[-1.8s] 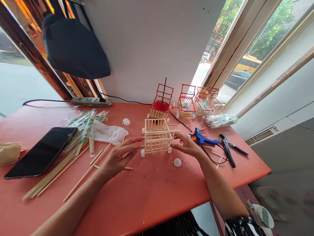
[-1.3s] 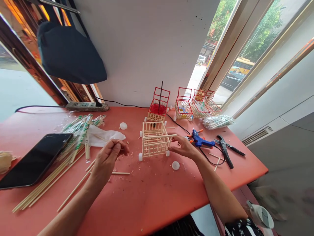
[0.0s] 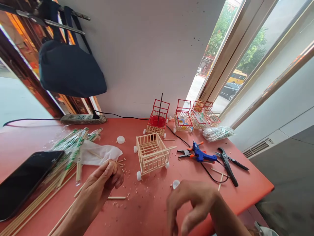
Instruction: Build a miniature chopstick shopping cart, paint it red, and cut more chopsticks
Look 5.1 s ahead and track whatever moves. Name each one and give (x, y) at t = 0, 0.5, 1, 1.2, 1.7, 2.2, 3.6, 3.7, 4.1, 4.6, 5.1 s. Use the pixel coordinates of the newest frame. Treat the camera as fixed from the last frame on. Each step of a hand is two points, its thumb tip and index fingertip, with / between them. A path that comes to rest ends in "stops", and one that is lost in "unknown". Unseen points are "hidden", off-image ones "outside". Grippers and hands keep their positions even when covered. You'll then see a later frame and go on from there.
white tissue: (100, 153) (100, 153) (100, 153) (100, 153) (100, 153) (100, 153) (100, 153) (100, 153) (100, 153) (109, 155) (97, 145)
left hand: (115, 162)/(110, 179) (120, 169)/(120, 179) (144, 191)/(139, 189) (142, 184)/(140, 175) (142, 187)/(140, 177) (147, 191)/(145, 180) (151, 202)/(151, 201) (141, 224)/(137, 235) (90, 157)/(96, 152) (97, 156)/(103, 159) (74, 150)/(78, 148)

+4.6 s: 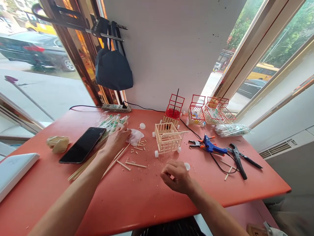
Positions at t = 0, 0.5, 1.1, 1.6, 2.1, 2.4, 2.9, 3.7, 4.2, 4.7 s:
white tissue: (134, 136) (127, 128) (125, 134) (109, 103) (105, 125) (107, 125) (107, 112) (117, 120) stops
left hand: (127, 136)/(130, 139) (114, 128)/(116, 128) (116, 133)/(118, 127) (98, 103)/(95, 106) (88, 104)/(83, 100) (104, 124)/(102, 123) (100, 101)/(95, 101) (116, 144)/(116, 146) (139, 150)/(139, 146) (152, 148)/(151, 143)
right hand: (162, 172)/(168, 179) (161, 173)/(166, 180) (160, 173)/(167, 180) (161, 173)/(169, 179) (160, 173)/(168, 180) (160, 173)/(168, 180) (160, 173)/(167, 180) (160, 173)/(167, 181) (196, 140)/(194, 145) (182, 142)/(182, 140)

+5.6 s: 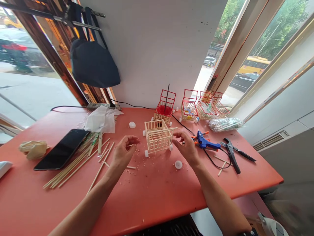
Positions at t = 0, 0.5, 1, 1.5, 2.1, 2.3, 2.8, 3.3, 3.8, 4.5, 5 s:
unpainted miniature chopstick cart: (158, 137) (158, 137) (157, 137) (158, 136) (158, 137) (157, 136) (158, 137) (157, 137) (157, 137) (158, 136) (164, 130)
white bottle cap: (132, 125) (132, 125) (134, 124) (127, 130) (131, 163) (142, 172) (149, 175) stops
left hand: (137, 145)/(136, 140) (132, 142)/(131, 135) (131, 126)/(138, 122) (128, 134)/(132, 130) (134, 167)/(138, 158) (143, 177)/(149, 172) (135, 137)/(136, 132) (142, 135)/(145, 132) (142, 135)/(144, 132) (130, 138)/(137, 136) (128, 144)/(134, 147)
right hand: (172, 139)/(173, 135) (173, 136)/(174, 131) (169, 133)/(172, 131) (174, 132)/(175, 128) (176, 133)/(177, 128) (176, 133)/(177, 129) (173, 135)/(174, 130) (170, 138)/(171, 134) (171, 138)/(170, 137) (173, 136)/(172, 137) (181, 133)/(181, 132)

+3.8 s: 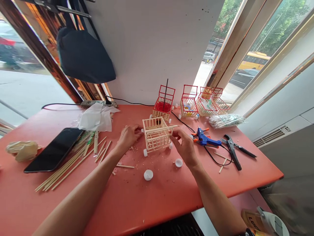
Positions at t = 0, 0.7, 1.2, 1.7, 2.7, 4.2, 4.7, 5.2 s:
unpainted miniature chopstick cart: (156, 135) (158, 133) (164, 127) (173, 120) (155, 137) (134, 115) (135, 116) (131, 114)
left hand: (141, 133)/(143, 130) (128, 136)/(135, 134) (127, 143)/(132, 145) (129, 125)/(129, 126) (131, 128)/(135, 128) (128, 128)/(132, 126) (119, 129)/(122, 127) (116, 128)/(118, 121)
right hand: (171, 136)/(170, 135) (173, 134)/(172, 134) (182, 130)/(182, 130) (194, 125)/(195, 126) (176, 132)/(177, 132) (122, 97)/(126, 99) (138, 95)/(135, 94) (158, 114)/(153, 112)

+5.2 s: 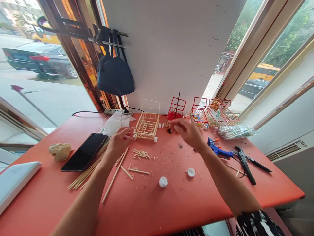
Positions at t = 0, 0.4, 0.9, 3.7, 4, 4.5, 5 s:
unpainted miniature chopstick cart: (147, 125) (147, 125) (147, 125) (150, 119) (143, 115) (156, 137) (159, 142)
left hand: (135, 136)/(136, 129) (140, 133)/(141, 135) (141, 129)/(142, 131) (142, 119)/(141, 118) (133, 117)/(133, 116) (151, 141)/(150, 135) unknown
right hand: (174, 125)/(169, 123) (186, 150)/(181, 150) (183, 155)/(178, 156) (186, 157)/(181, 158) (187, 155)/(182, 156) (187, 147)/(183, 142) (184, 142)/(182, 139)

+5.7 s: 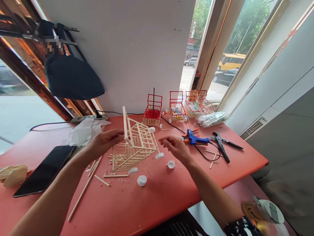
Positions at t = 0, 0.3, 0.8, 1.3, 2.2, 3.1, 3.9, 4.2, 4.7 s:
unpainted miniature chopstick cart: (134, 147) (135, 147) (140, 144) (144, 143) (145, 140) (149, 138) stops
left hand: (126, 138)/(128, 135) (131, 136)/(133, 135) (141, 133)/(143, 133) (144, 130)/(146, 130) (128, 141)/(128, 138) (141, 128)/(143, 126) (136, 157)/(133, 149) (141, 160)/(141, 156) (140, 158)/(141, 156)
right hand: (162, 140)/(158, 141) (164, 141)/(160, 142) (167, 141)/(162, 142) (167, 141)/(163, 142) (166, 140)/(162, 127) (167, 138)/(163, 131) (164, 139)/(160, 137) stops

